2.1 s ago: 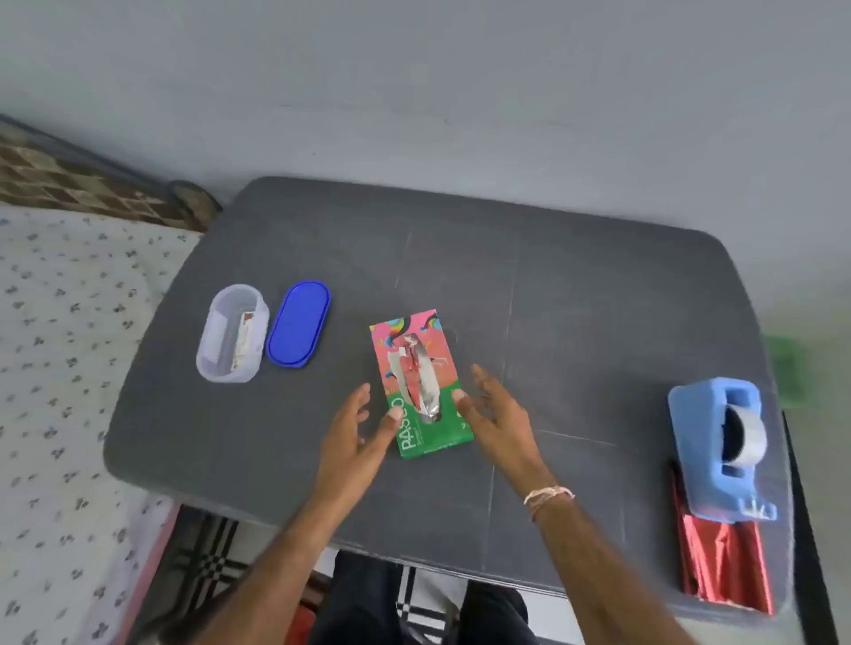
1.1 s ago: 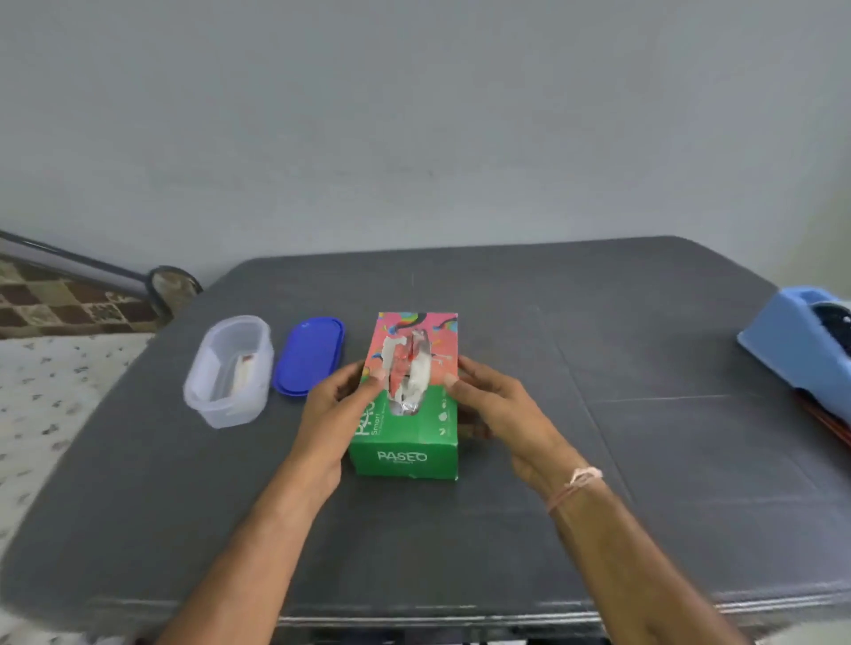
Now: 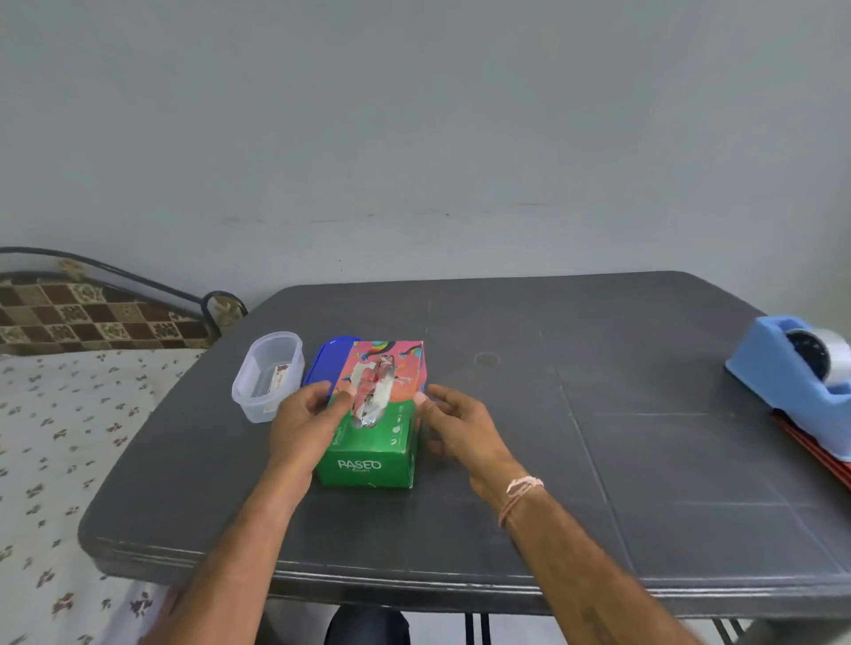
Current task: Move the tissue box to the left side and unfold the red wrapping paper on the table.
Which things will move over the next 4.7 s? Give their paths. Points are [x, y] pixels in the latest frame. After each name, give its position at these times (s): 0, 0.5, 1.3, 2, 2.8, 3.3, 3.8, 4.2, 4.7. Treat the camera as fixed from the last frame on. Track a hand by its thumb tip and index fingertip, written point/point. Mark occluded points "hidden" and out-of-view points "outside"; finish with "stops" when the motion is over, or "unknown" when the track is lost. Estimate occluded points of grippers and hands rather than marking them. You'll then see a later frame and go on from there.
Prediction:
green and pink tissue box: [375, 412] [347, 407] stops
red and silver wrapping paper: [818, 450] [818, 450] [818, 450] [793, 443] [517, 449] [492, 460] [492, 447] [522, 459] [543, 459]
blue tape dispenser: [800, 379] [800, 379] [812, 375] [821, 372] [807, 385] stops
left hand: [353, 387]/[341, 385] [624, 381]/[599, 373] [804, 416]/[754, 414] [731, 397]/[723, 394] [485, 402]/[473, 398] [486, 393]/[484, 382] [485, 383]/[490, 390] [481, 380]/[477, 378] [488, 389]/[481, 355]
right hand: [414, 395]/[417, 390] [689, 363]/[714, 343] outside outside [529, 431]/[543, 408] [497, 410]/[500, 373] [535, 378]/[537, 381] [571, 395]/[578, 418] [492, 426]/[489, 401]

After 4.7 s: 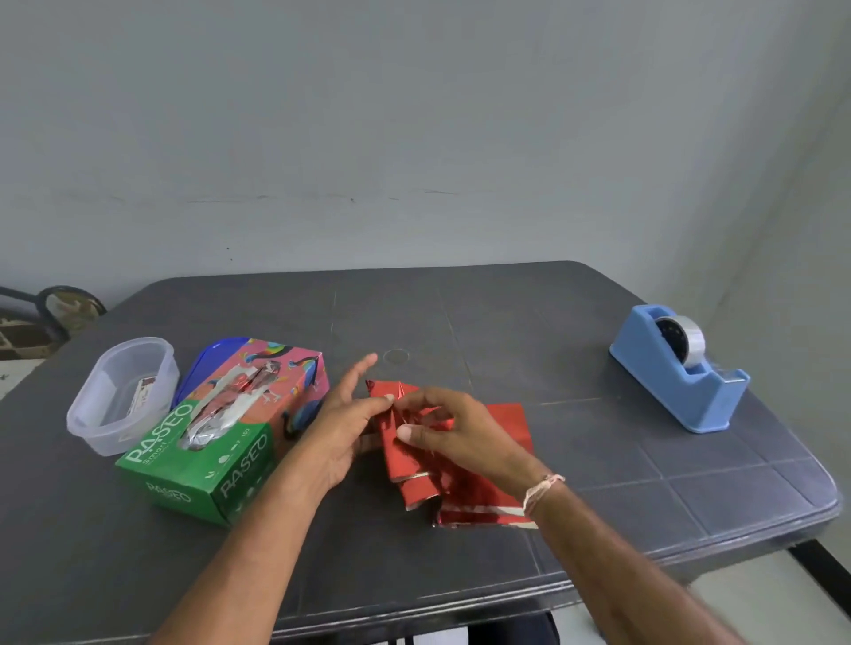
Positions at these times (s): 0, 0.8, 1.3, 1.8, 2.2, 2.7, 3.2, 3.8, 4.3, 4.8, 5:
red and silver wrapping paper: [452, 463] [445, 459] [454, 394] [483, 440] [502, 436] [492, 440] [499, 437] [509, 443] [516, 419] [515, 432] [510, 441]
left hand: [395, 393]/[386, 356] [414, 389]/[393, 411] [338, 341]/[337, 369] [385, 343]/[382, 376] [470, 364]/[456, 355] [522, 373]/[518, 401] [510, 391]/[506, 401] [510, 373]/[506, 392] [391, 364]/[389, 382] [384, 383]/[337, 348] [463, 415]/[436, 367]
right hand: [399, 434]/[396, 406] [457, 374]/[449, 376] [468, 449]/[497, 383] [529, 426]/[562, 397] [544, 393]/[546, 410] [572, 370]/[518, 394] [555, 378]/[507, 405] [510, 393]/[519, 405] [612, 336]/[616, 333] [478, 442]/[494, 394] [460, 456]/[482, 403]

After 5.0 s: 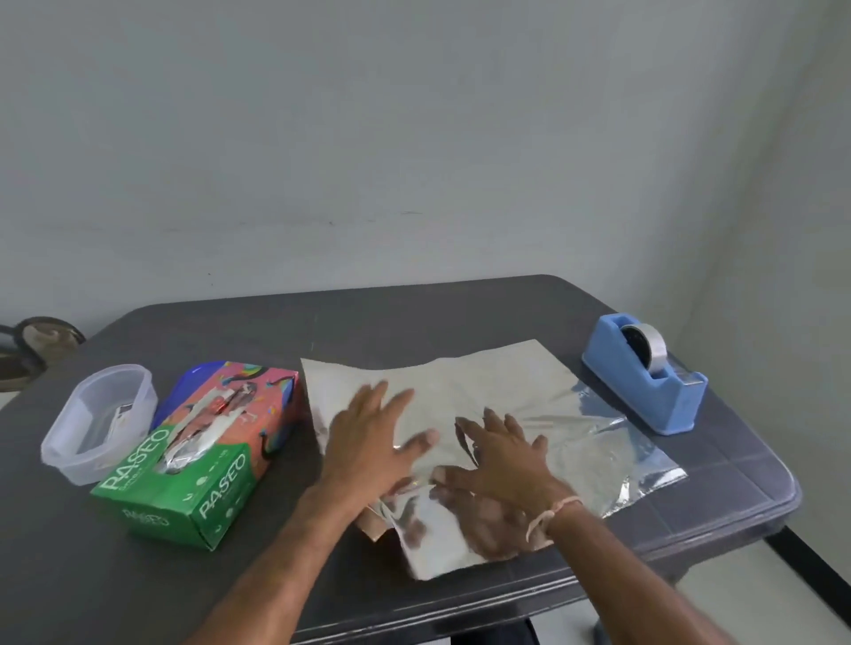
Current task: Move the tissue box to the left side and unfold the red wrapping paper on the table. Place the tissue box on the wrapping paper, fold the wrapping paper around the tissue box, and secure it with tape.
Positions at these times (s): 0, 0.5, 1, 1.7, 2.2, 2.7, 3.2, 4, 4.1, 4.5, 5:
green and pink tissue box: [202, 451] [202, 451] [202, 451] [226, 442] [233, 433] [373, 377] [463, 420] [445, 426] [446, 426] [443, 425] [472, 382]
red and silver wrapping paper: [472, 450] [404, 484] stops
left hand: [435, 428]/[410, 382] [406, 485]/[389, 414] [399, 485]/[375, 423] [197, 428]/[151, 429] [200, 424]/[189, 425] [302, 389]/[313, 388] [393, 483]/[357, 423] [411, 482]/[391, 415] [410, 479]/[391, 415] [400, 451]/[402, 420] [385, 433]/[394, 421]
right hand: [435, 468]/[457, 415] [439, 484]/[464, 443] [412, 476]/[429, 433] [247, 447]/[268, 430] [264, 443]/[256, 427] [402, 371]/[393, 356] [500, 405]/[488, 393] [490, 411]/[469, 414] [489, 412]/[469, 414] [482, 403]/[471, 410] [465, 397]/[487, 354]

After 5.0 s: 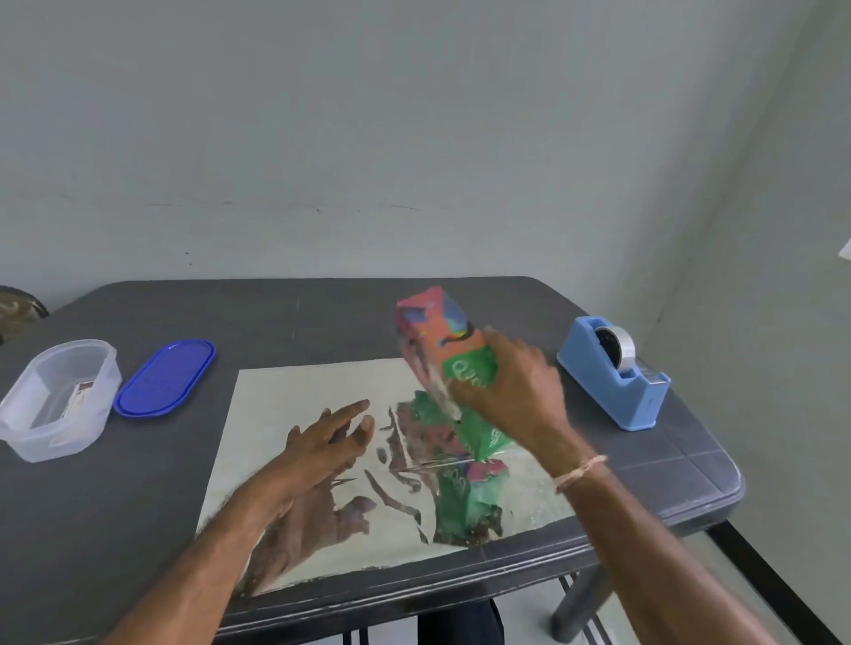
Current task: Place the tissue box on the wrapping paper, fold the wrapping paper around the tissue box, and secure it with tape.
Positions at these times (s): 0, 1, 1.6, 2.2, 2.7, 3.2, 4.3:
green and pink tissue box: [455, 372] [409, 428] [418, 426] [409, 427] [409, 425] stops
left hand: [370, 416]/[378, 406] [372, 419]/[363, 391] [379, 427]/[372, 396] [362, 432]/[360, 403] [367, 418]/[366, 394] [376, 429]/[383, 407] [374, 421]/[368, 382]
right hand: [449, 385]/[471, 345] [423, 426]/[435, 415] [452, 420]/[448, 421] [442, 420]/[432, 418] [437, 420]/[436, 417] [436, 418]/[442, 421] [440, 414]/[441, 423]

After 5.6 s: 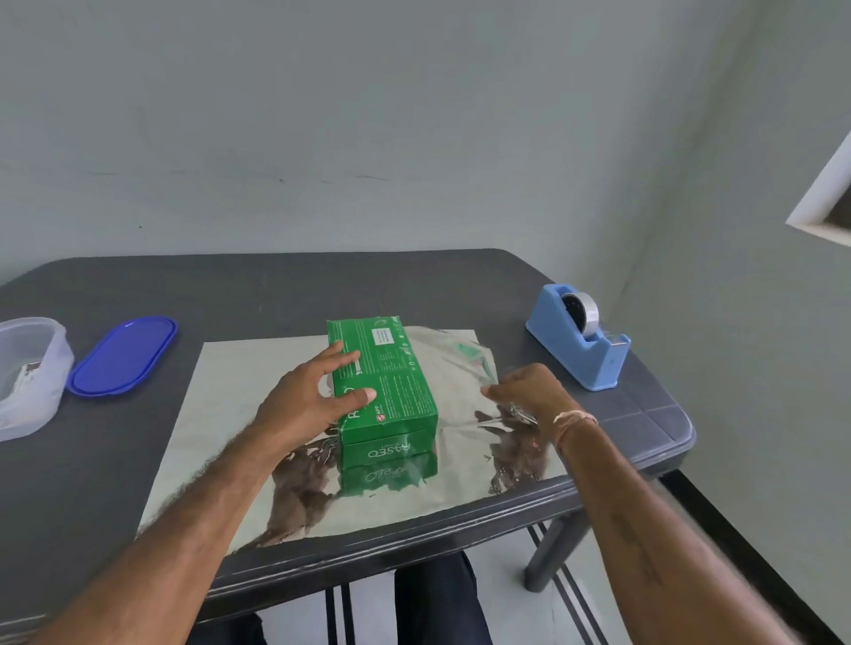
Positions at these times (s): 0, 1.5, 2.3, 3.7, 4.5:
red and silver wrapping paper: [352, 432] [317, 422] [323, 425] [324, 430] [335, 395]
left hand: [375, 390]/[359, 347] [377, 319]/[350, 373] [387, 354]/[362, 347] [388, 335]/[353, 322] [405, 257]/[390, 275]
right hand: [480, 394]/[498, 403] [408, 392]/[389, 350] [448, 413]/[463, 401] [402, 382]/[397, 324] [401, 387]/[393, 317]

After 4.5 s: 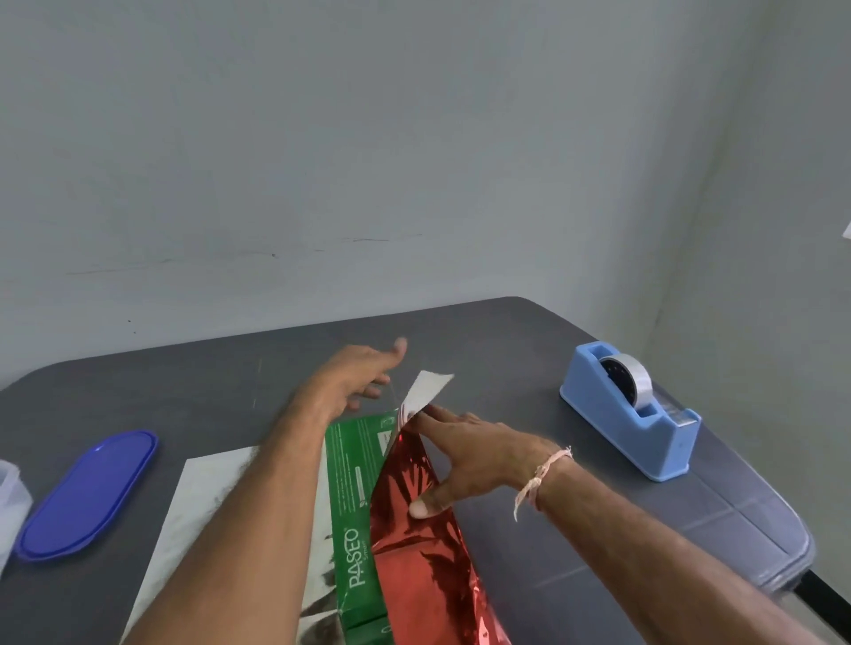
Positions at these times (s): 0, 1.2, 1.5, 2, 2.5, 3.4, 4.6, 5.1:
red and silver wrapping paper: [332, 539] [333, 536] [330, 574] [317, 590] [312, 596] [311, 597] [315, 607] [316, 602]
left hand: [408, 341]/[394, 359] [368, 398]/[358, 388] [368, 421]/[345, 378] [373, 473]/[320, 429] unknown
right hand: [417, 518]/[400, 414] [414, 514]/[403, 415] [414, 510]/[405, 417] [406, 506]/[392, 425] [385, 545]/[393, 437] [375, 538]/[399, 442] [436, 584]/[435, 500] [404, 514]/[393, 463]

